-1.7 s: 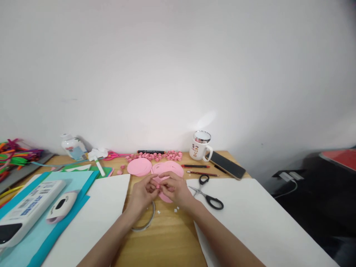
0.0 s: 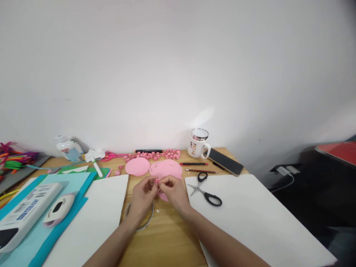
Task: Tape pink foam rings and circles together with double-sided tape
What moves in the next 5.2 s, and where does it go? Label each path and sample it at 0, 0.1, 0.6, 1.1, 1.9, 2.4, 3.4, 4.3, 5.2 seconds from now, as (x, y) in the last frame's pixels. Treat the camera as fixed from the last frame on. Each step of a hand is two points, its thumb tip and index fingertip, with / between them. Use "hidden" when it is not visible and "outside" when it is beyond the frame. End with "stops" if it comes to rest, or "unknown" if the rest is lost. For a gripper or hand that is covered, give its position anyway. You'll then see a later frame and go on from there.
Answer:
small rolled pink rose: (157, 181) (157, 181) (156, 178) (148, 174) (140, 173) (139, 173) (145, 174) (149, 176) (154, 183)
roll of double-sided tape: (141, 214) (141, 214) (141, 214) (137, 213) (132, 209) (134, 208) (139, 211) (139, 214) (137, 220)
black-handled scissors: (204, 191) (204, 191) (204, 191) (204, 191) (204, 191) (204, 191) (182, 200) (161, 219) (161, 225)
left hand: (159, 183)/(159, 180) (160, 183)/(160, 180) (157, 181)/(159, 178) (149, 176)/(151, 174) (142, 173)/(143, 171) (140, 172)/(142, 171) (146, 175)/(148, 174) (148, 176)/(151, 174) (155, 184)/(160, 179)
right hand: (160, 185)/(159, 187) (160, 184)/(160, 187) (156, 182)/(157, 185) (149, 223)/(147, 221) (139, 221)/(136, 214) (147, 229)/(137, 219) (189, 209)/(177, 191) (159, 237)/(147, 214) (160, 243)/(162, 234)

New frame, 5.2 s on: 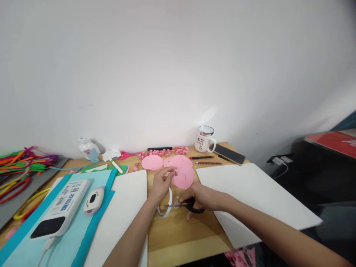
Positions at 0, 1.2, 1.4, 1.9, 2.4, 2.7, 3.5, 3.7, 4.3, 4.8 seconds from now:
black-handled scissors: (185, 205) (208, 188) (207, 188) (208, 187) (213, 184) stops
right hand: (187, 216)/(186, 211) (204, 182)/(201, 184) (202, 184)/(202, 185) (203, 182)/(203, 185) (177, 172)/(181, 167) (178, 173)/(181, 168) (180, 169)/(178, 173) stops

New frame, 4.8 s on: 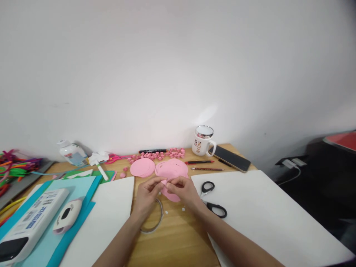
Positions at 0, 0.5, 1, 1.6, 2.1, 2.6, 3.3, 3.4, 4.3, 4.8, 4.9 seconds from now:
small rolled pink rose: (165, 183) (164, 183) (166, 185) (165, 185) (165, 185) (164, 185) (156, 178) (157, 178) (165, 184) stops
left hand: (165, 184)/(167, 180) (164, 183)/(165, 180) (167, 186)/(171, 184) (166, 185)/(168, 182) (166, 185)/(169, 182) (167, 185)/(168, 182) (157, 179)/(158, 175) (158, 180)/(159, 176) (164, 184)/(168, 186) (167, 188)/(168, 192) (167, 188)/(168, 192)
right hand: (167, 184)/(169, 186) (167, 183)/(167, 188) (167, 185)/(166, 189) (167, 184)/(164, 188) (166, 185)/(164, 189) (166, 185)/(164, 189) (162, 208)/(161, 208) (161, 204)/(159, 203) (170, 189)/(166, 189) (170, 188)/(167, 185) (169, 188)/(168, 187)

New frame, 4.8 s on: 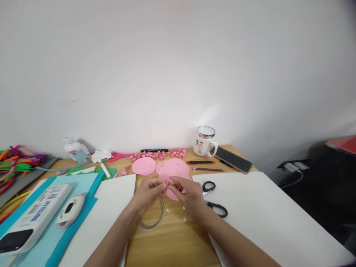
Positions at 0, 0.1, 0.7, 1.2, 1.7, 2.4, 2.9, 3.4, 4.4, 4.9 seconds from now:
small rolled pink rose: (167, 182) (167, 183) (166, 182) (166, 182) (167, 183) (166, 182) (167, 182) (159, 155) (122, 151) hidden
left hand: (169, 185)/(169, 189) (169, 186)/(169, 190) (169, 184)/(171, 180) (169, 184)/(170, 179) (171, 186)/(170, 179) (170, 183)/(170, 180) (171, 184)/(173, 180) (153, 176)/(153, 169) (145, 174)/(150, 174) (167, 189)/(169, 179)
right hand: (171, 186)/(168, 182) (170, 186)/(169, 185) (170, 187)/(165, 183) (170, 185)/(167, 185) (171, 185)/(167, 185) (171, 186)/(168, 188) (171, 186)/(169, 187) (161, 157)/(158, 159) (123, 152)/(122, 153) unknown

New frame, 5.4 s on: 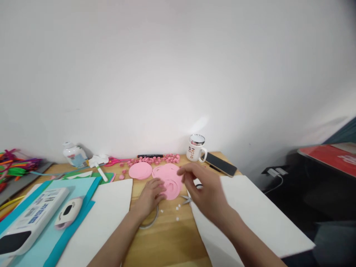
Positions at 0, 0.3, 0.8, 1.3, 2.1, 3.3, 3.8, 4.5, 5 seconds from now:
pink spiral-cut circle: (170, 188) (169, 189) (168, 186) (164, 176) (163, 184) (160, 197) (159, 195) stops
left hand: (166, 196)/(168, 191) (165, 196)/(168, 192) (163, 193)/(162, 178) (155, 176)/(155, 171) (156, 180)/(155, 178) (159, 181)/(159, 183) stops
right hand: (187, 177)/(183, 185) (176, 186)/(175, 181) (174, 182)/(173, 175) (172, 178)/(171, 169) (188, 201)/(184, 190) (168, 174)/(165, 177) (163, 177)/(160, 186) (161, 183)/(159, 183) (162, 181)/(158, 182)

